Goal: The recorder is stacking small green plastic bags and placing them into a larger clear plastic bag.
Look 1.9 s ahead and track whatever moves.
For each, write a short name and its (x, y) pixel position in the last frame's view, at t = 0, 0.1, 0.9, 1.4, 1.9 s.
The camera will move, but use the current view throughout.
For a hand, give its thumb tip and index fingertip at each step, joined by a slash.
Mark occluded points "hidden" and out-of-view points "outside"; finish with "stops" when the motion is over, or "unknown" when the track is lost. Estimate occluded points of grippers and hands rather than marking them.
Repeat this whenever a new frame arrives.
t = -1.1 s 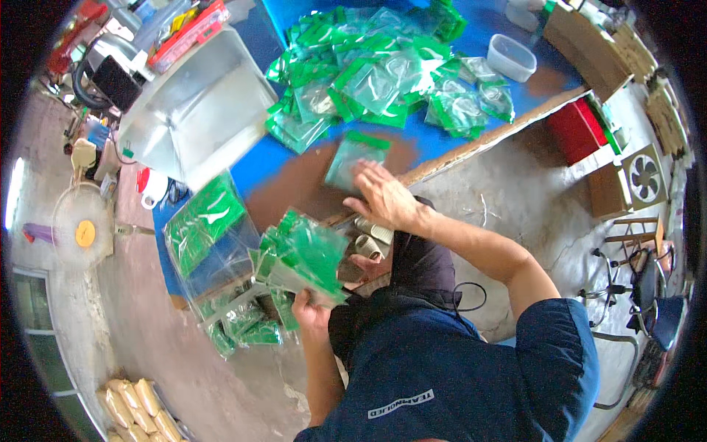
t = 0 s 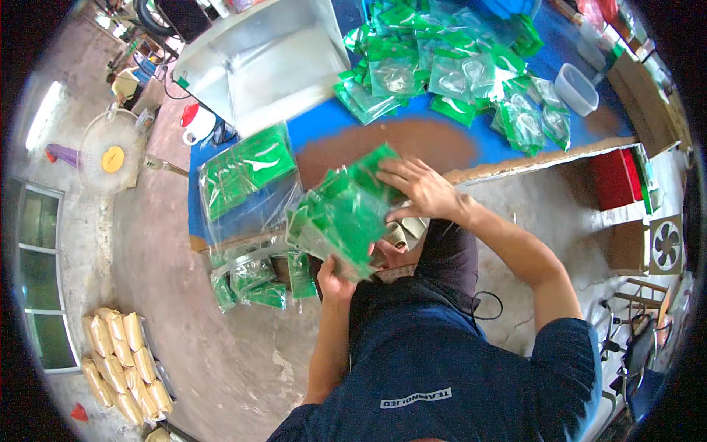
stack of small green plastic bags: (337, 224) (329, 227) (323, 200) (335, 196) (354, 149)
small clear bag with green header: (373, 177) (384, 196) (353, 156) hidden hidden
left hand: (327, 257)/(336, 230) (317, 264)/(327, 235) (295, 230)/(317, 202) (320, 225)/(334, 197) (365, 183)/(319, 130)
right hand: (391, 208)/(380, 173) (410, 208)/(399, 182) (370, 172)/(361, 187) (369, 177)/(373, 189) (365, 187)/(374, 122)

